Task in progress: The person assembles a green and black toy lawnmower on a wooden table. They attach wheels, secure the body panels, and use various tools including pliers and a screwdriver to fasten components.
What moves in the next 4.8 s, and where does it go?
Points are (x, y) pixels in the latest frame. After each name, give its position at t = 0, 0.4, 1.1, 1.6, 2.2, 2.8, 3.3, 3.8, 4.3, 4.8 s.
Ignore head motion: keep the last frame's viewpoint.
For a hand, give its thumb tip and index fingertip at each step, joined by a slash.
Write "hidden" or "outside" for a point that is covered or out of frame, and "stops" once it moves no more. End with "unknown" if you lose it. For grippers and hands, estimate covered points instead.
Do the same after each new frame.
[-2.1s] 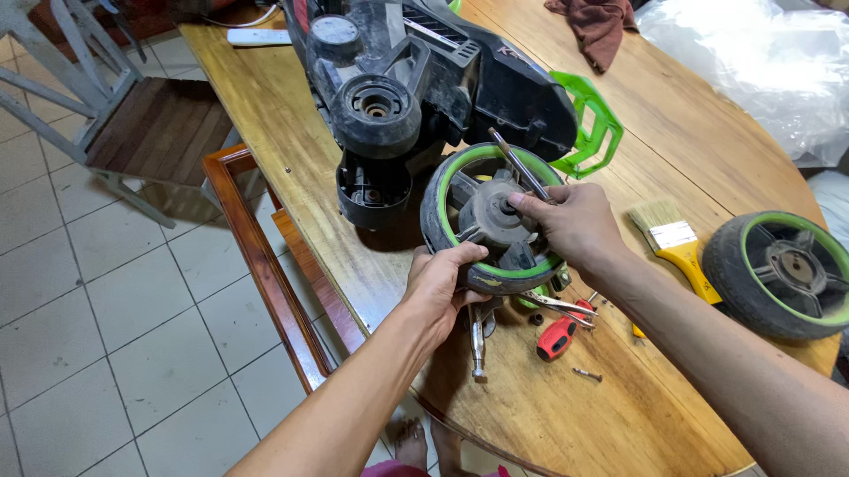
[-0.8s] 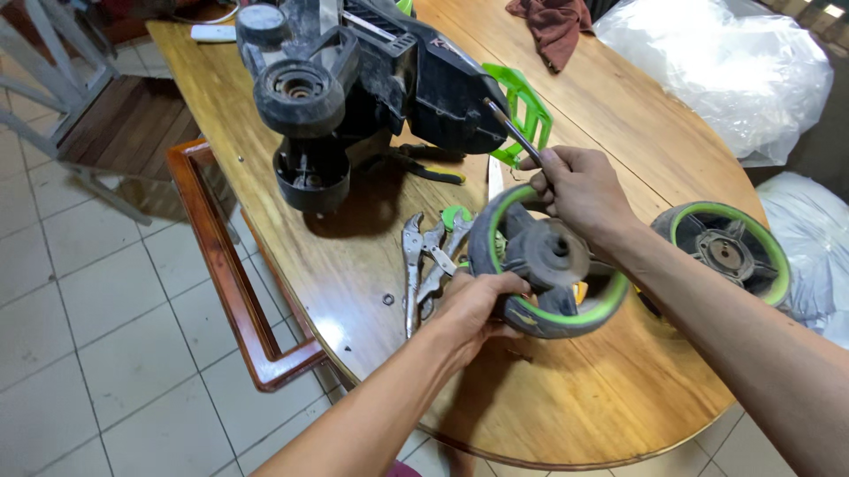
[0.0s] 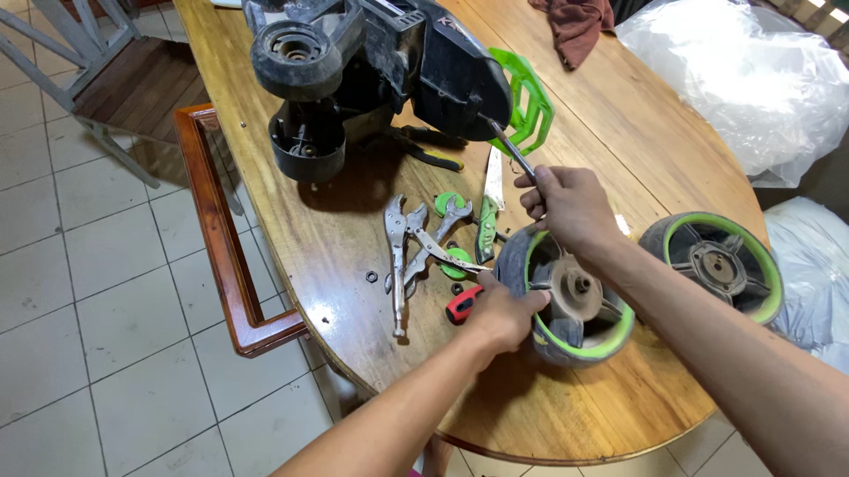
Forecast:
black and green toy vehicle body: (365, 50) (365, 50) (365, 50) (365, 38) (379, 29) (386, 20) (381, 15) (381, 15) (373, 29) (378, 25)
black wheel with green rim: (568, 293) (559, 279) (492, 221) stops
metal axle rod: (521, 162) (504, 154) (407, 135) (379, 168) (362, 182) hidden hidden hidden hidden (251, 105)
left hand: (547, 289)/(476, 272) (524, 274)/(485, 288) (422, 146)/(434, 150) (382, 179)/(393, 183) (356, 196)/(370, 198) (363, 169)/(371, 176) (361, 163)/(370, 169) (350, 164)/(361, 164) (328, 195)/(339, 198) (261, 115)/(274, 117)
right hand: (539, 167)/(519, 189) (522, 163)/(505, 187) (443, 148)/(432, 161) (479, 107)/(476, 124) (511, 88)/(514, 102) (512, 91)/(513, 109) (446, 135)/(456, 123) (457, 138)/(462, 128) (506, 86)/(497, 107) (533, 54)/(497, 95)

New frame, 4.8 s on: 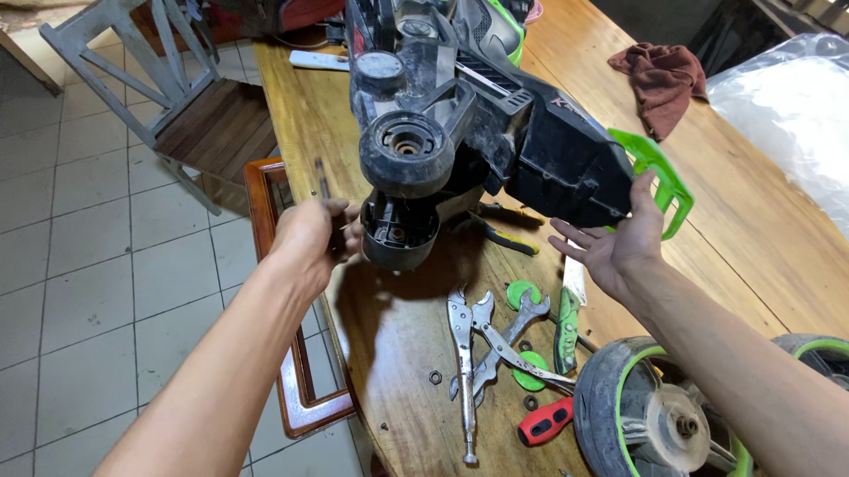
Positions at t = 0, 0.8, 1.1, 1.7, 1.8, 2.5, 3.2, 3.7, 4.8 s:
black and green toy vehicle body: (471, 119) (473, 113) (464, 114) (482, 126) (485, 115) (451, 100) (466, 92) (464, 90) (471, 60)
metal axle rod: (325, 196) (321, 103) (283, 101) (273, 64) (262, 49) (242, 155) (391, 146) (382, 127) (368, 130)
left hand: (334, 206)/(347, 207) (403, 131)/(385, 131) (367, 132)/(367, 122) (343, 88)/(350, 80) (334, 67)/(341, 65) (342, 172)/(314, 155) (349, 200)/(352, 171) (358, 195)/(359, 171) (425, 221)/(385, 163)
right hand: (658, 164)/(593, 186) (639, 159)/(608, 169) (662, 166)/(634, 206) (688, 211)/(667, 225) (675, 206)/(633, 209) (620, 194)/(585, 197) (629, 198)/(589, 192) (644, 192)/(606, 194) (565, 197)/(608, 136)

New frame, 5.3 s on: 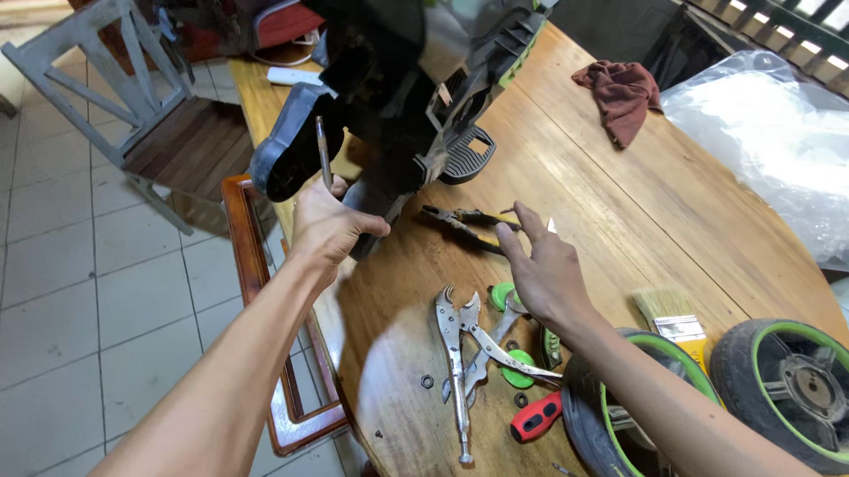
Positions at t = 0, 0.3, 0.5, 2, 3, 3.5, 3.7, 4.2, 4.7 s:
black and green toy vehicle body: (405, 80) (384, 100) (374, 108) (384, 91) (382, 99) (390, 106) stops
metal axle rod: (324, 159) (319, 185) hidden (359, 200) (356, 194) (376, 211) (394, 217) (485, 246) (516, 267)
small metal nut: hidden hidden hidden hidden hidden hidden hidden (517, 212) (555, 240)
left hand: (389, 226)/(353, 185) (381, 247)/(346, 199) (380, 263)/(346, 222) (400, 235)/(365, 204) (401, 237)/(372, 209) (385, 243)/(367, 229) (395, 233)/(385, 247) (485, 262)/(467, 270) (513, 282)/(496, 282)
right hand: (500, 230)/(520, 205) (503, 236)/(521, 217) (506, 241)/(522, 224) (483, 213)/(483, 207) (502, 202)/(496, 196) (514, 206)/(511, 198) (517, 197)/(507, 201) (529, 212)/(516, 203) (562, 241)/(549, 235)

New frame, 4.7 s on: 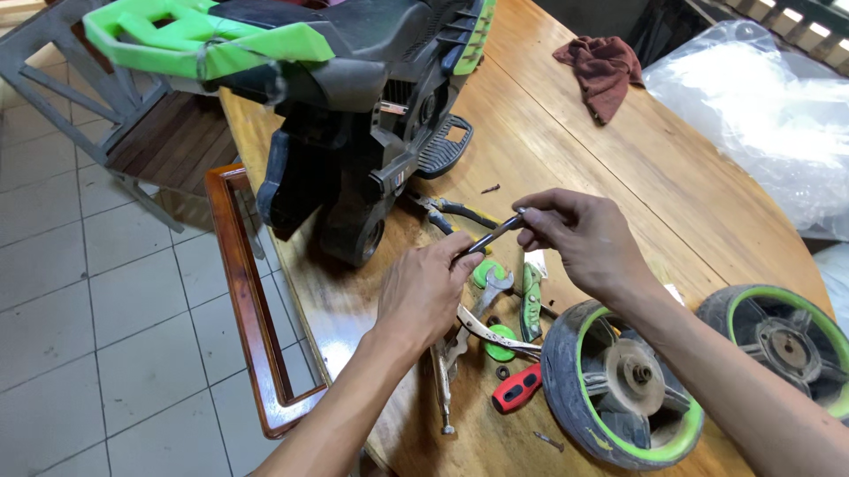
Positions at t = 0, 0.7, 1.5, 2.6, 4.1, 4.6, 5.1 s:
metal axle rod: (484, 240) (486, 222) (489, 207) (512, 190) (533, 185) (534, 191) (533, 205)
small metal nut: (521, 212) (519, 197) (522, 188) (557, 178) (572, 176) hidden hidden
left hand: (480, 254)/(466, 256) (480, 235)/(474, 229) (485, 219)/(476, 215) (503, 203)/(495, 202) (524, 200)/(516, 198) (525, 204)/(519, 197) (519, 220)/(514, 205)
right hand: (527, 212)/(517, 208) (525, 189)/(518, 192) (532, 186)/(523, 183) (567, 182)/(558, 173) (584, 177)/(575, 170) (573, 178)/(569, 195) (571, 187)/(569, 224)

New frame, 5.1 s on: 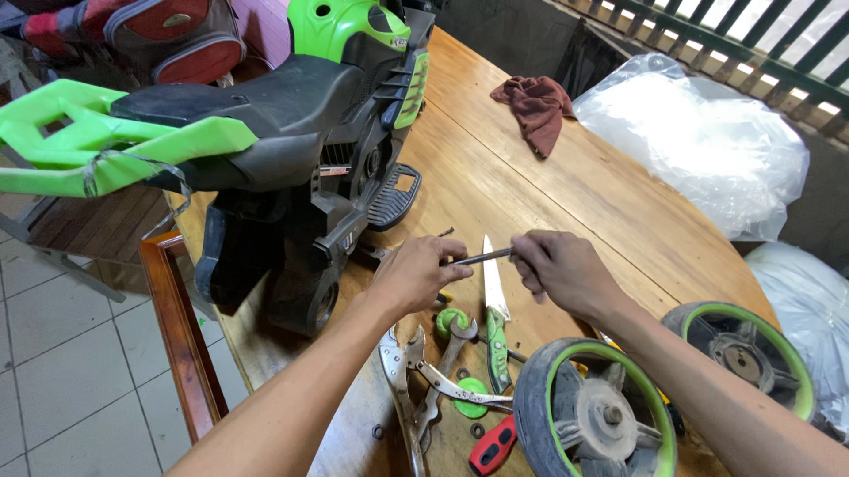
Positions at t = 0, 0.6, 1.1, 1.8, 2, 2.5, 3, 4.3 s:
black and green toy vehicle body: (292, 159) (292, 159) (292, 159) (292, 159) (292, 159) (292, 159) (287, 162) (355, 149)
metal axle rod: (483, 257) (488, 258) (501, 258) (507, 247) (529, 259) (533, 283) (535, 297) (535, 297)
small metal nut: hidden hidden hidden (538, 222) (551, 225) (547, 248) (547, 265) (547, 265)
left hand: (471, 274)/(465, 258) (475, 273)/(467, 258) (480, 277)/(471, 271) (451, 270)/(444, 246) (404, 255)/(399, 249) (320, 248)/(300, 249) (285, 262)/(269, 258) (412, 268)/(376, 259)
right hand: (515, 238)/(519, 272) (520, 234)/(517, 263) (520, 236)/(519, 264) (511, 242)/(500, 254) (527, 254)/(526, 268) (528, 277)/(540, 295) (534, 285)/(542, 304) (387, 326)/(423, 266)

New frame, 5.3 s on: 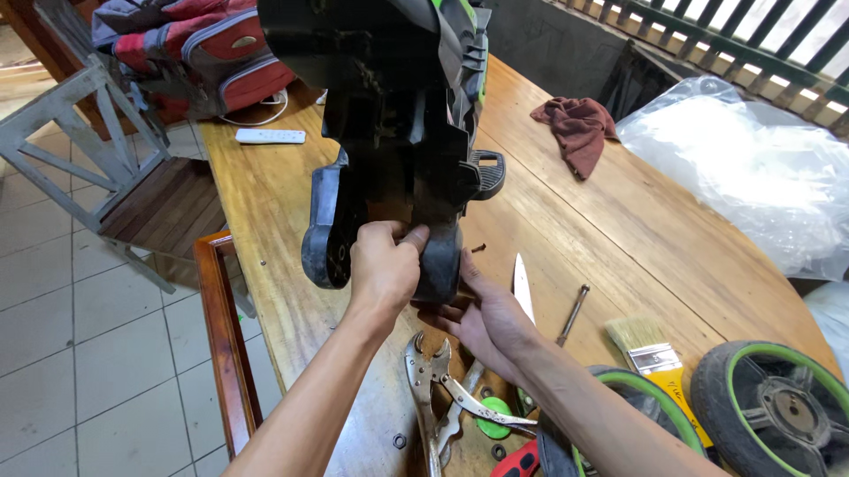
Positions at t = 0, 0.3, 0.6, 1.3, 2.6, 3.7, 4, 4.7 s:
black and green toy vehicle body: (398, 126) (396, 125) (369, 131) (344, 126) (408, 162) (416, 154) (408, 159) (406, 163)
left hand: (426, 229)/(418, 241) (420, 226)/(420, 234) (392, 228)/(397, 234) (413, 231)/(376, 208) (359, 196)/(375, 191) (383, 275)/(370, 283) (382, 275)/(391, 278) (384, 280)/(380, 277)
right hand: (470, 254)/(431, 263) (465, 258)/(432, 257) (451, 253)/(420, 257) (422, 239)/(392, 247) (444, 255)/(426, 259) (474, 216)/(480, 215) (461, 206)/(479, 188) (449, 198)/(476, 200)

